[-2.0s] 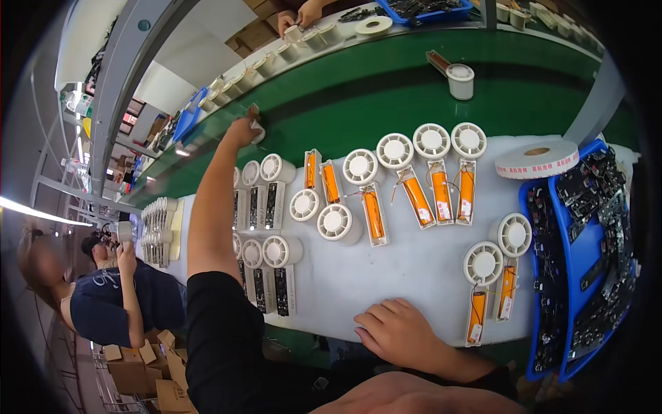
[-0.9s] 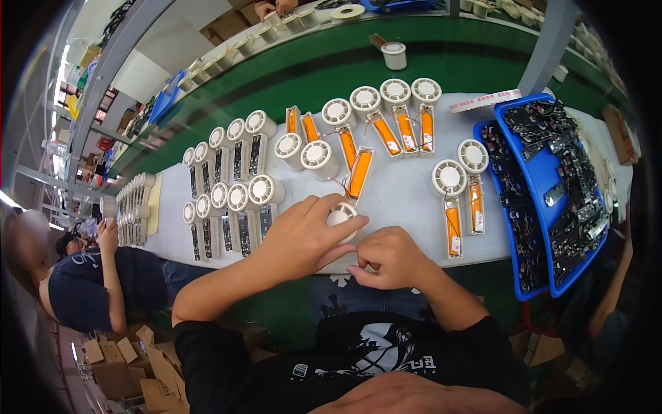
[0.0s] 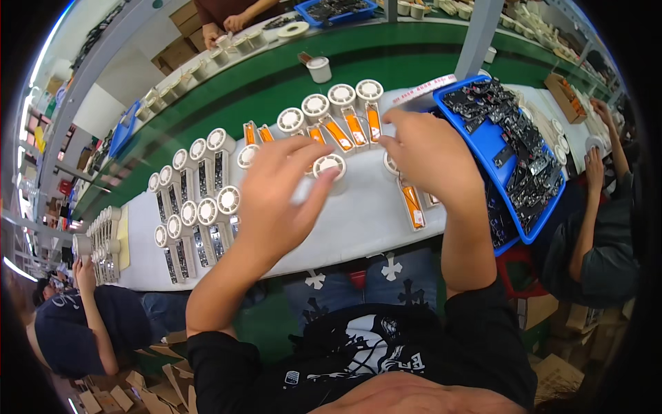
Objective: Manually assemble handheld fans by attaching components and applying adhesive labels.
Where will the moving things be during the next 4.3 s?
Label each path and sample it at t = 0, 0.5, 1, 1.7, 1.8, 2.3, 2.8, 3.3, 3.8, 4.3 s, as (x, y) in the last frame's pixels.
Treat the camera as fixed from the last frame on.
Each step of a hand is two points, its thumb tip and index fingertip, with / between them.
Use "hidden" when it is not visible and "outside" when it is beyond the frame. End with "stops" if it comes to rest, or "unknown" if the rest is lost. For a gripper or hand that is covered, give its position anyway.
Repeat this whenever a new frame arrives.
white handheld fan with labelled battery: (405, 186) (382, 183) (370, 202) stops
narrow black circuit board: hidden hidden hidden (549, 163) (539, 154) (348, 242) (342, 232) (348, 233) (361, 211) (377, 202)
left hand: (337, 181)/(322, 152) outside outside (356, 257)/(354, 238) (365, 254)/(367, 235) (365, 245)/(365, 223) (337, 222)/(353, 215) (349, 228)/(360, 217) (363, 217)/(369, 206) (372, 213)/(378, 205)
right hand: (387, 146)/(392, 125) (371, 190)/(372, 162) (507, 155)/(519, 147) (549, 167)/(554, 159) (539, 157)/(544, 150) (375, 229)/(379, 207) (363, 220)/(359, 209) (364, 218)/(362, 209) (374, 200)/(369, 196) (384, 195)/(382, 188)

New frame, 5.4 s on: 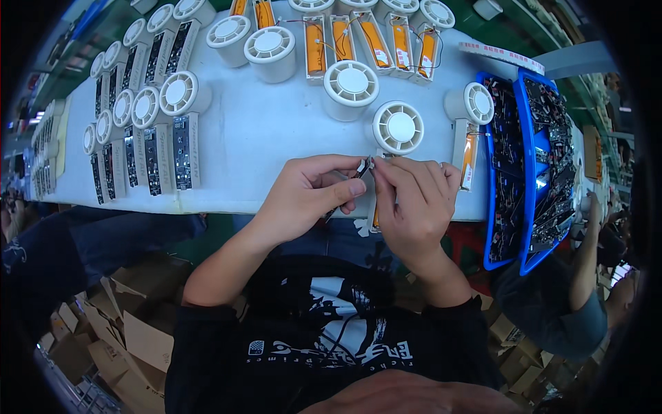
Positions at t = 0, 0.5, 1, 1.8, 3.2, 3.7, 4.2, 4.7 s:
narrow black circuit board: (350, 186) (349, 195) (332, 193) (328, 191) (333, 187) (344, 186) (347, 187) (349, 189)
left hand: (356, 187)/(365, 165) (359, 196)/(370, 180) (347, 186)/(357, 175) (333, 182)/(351, 173) (339, 180)/(356, 163) (349, 182)/(362, 161) (357, 184)/(365, 161) (364, 184)/(370, 166)
right hand: (384, 172)/(384, 162) (382, 187)/(378, 170) (260, 377)/(257, 349) outside (392, 176)/(399, 163) (375, 177)/(382, 166) (381, 175)/(388, 168) (382, 174)/(388, 168)

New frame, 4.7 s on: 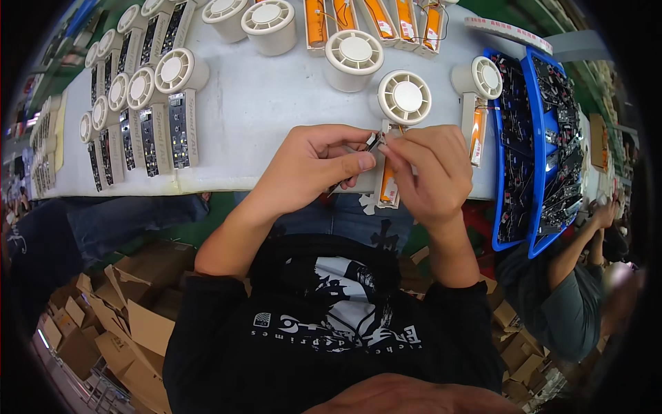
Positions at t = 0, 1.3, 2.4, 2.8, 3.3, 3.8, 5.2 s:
narrow black circuit board: (354, 161) (400, 179) hidden hidden (465, 144) (450, 165) (413, 165)
left hand: (369, 156)/(375, 138) (384, 194)/(403, 141) (405, 128)/(422, 100) (407, 128)/(422, 103) (406, 147)/(431, 109) (396, 138)/(421, 108) (382, 137)/(406, 81)
right hand: (388, 146)/(395, 138) (420, 200)/(427, 167) (377, 209)/(369, 198) (394, 196)/(396, 194) (452, 144)/(454, 124) (441, 176)/(445, 154) (408, 175)/(417, 145)

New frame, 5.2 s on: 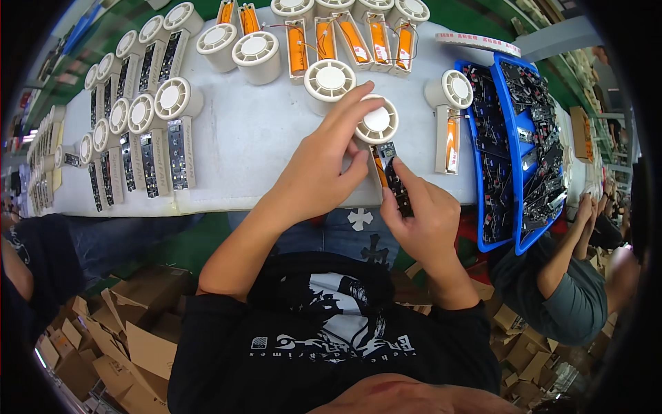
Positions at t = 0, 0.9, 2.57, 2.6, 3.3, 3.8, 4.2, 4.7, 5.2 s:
white handheld fan with labelled battery: (381, 146) (377, 139) (71, 86) (73, 86) (125, 62) stops
white handheld fan with orange battery: (220, 33) (220, 33) (220, 33) (220, 33) (220, 33) (214, 19) (191, 48) (267, 126) (266, 142)
narrow black circuit board: (394, 179) (382, 176) hidden hidden (120, 80) stops
left hand: (363, 155)/(381, 101) (371, 163)/(390, 113) (324, 172)/(332, 157) (324, 170)/(332, 155) (312, 179)/(323, 167) (306, 173)/(318, 163) (254, 149)/(251, 136) (299, 207)/(283, 187) (301, 204)/(309, 186)
right hand: (390, 188)/(396, 159) (382, 215)/(387, 157) (72, 102)/(77, 83) (71, 105)/(75, 87) (170, 11)/(181, 1) (212, 29)/(223, 7) (123, 25)/(201, 27) (212, 87)/(274, 108) (291, 70)/(256, 54)

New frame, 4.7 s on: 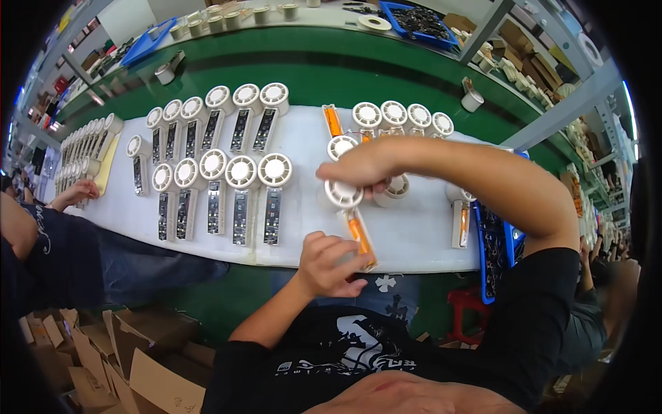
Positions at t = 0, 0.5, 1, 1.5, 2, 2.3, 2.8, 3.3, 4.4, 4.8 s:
white handheld fan with orange battery: (392, 182) (392, 182) (392, 182) (392, 182) (392, 182) (392, 182) (392, 182) (391, 172) (453, 208) (425, 217)
white handheld fan with orange battery: (350, 210) (335, 220) (330, 216) stops
white handheld fan with orange battery: (338, 139) (337, 144) (366, 169) (369, 219) (365, 213) stops
white handheld fan with orange battery: (367, 128) (367, 128) (367, 128) (367, 128) (369, 133) (377, 114) (421, 241) (408, 241) (397, 232) (395, 214)
left hand: (365, 269)/(360, 254) (354, 270)/(365, 257) (351, 268)/(353, 255) (374, 269)/(382, 256) (372, 269)/(364, 255) (368, 268)/(360, 258) (371, 276)/(361, 265) (402, 287)/(410, 277) (395, 281)/(405, 268) (393, 267)/(403, 250)
right hand: (313, 171)/(355, 198) (358, 167)/(332, 148) (338, 129)/(376, 157) (359, 187)/(389, 199) (380, 123)/(355, 108) (397, 107)/(372, 89) (445, 228)/(419, 217) (386, 194)/(407, 170) (481, 211)/(468, 203) (444, 218)/(436, 217)

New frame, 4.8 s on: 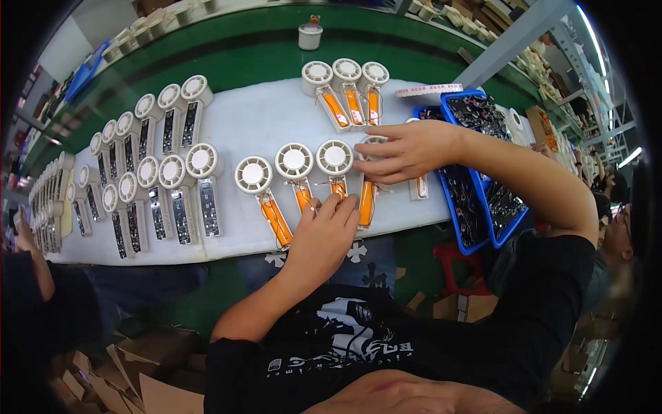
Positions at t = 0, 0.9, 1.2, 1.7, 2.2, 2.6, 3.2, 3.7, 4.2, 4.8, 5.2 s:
white handheld fan with orange battery: (310, 33) (282, 33) (271, 38) (254, 98) (239, 101) stops
white tape roll with red print: (429, 90) (429, 90) (429, 90) (420, 89) (414, 88) (370, 48) (146, 222) hidden hidden (47, 336) (120, 233)
left hand: (347, 234)/(353, 213) (287, 251)/(292, 245) (284, 241)/(285, 233) (281, 239)/(283, 231) (273, 242)/(275, 235) (274, 245)/(269, 225) (262, 229)/(233, 147) (211, 213)/(167, 154) (201, 161)/(135, 128) (191, 185)/(167, 124) (155, 268)/(134, 182)
right hand: (391, 170)/(381, 170) (293, 44)/(281, 28) (282, 46)/(271, 32) (240, 88)/(272, 80) (444, 100)/(431, 81) (425, 46)/(412, 30) (281, 179)/(230, 188) (204, 175)/(121, 149) (195, 157)/(146, 141) (209, 185)/(156, 174) (273, 122)/(253, 99)

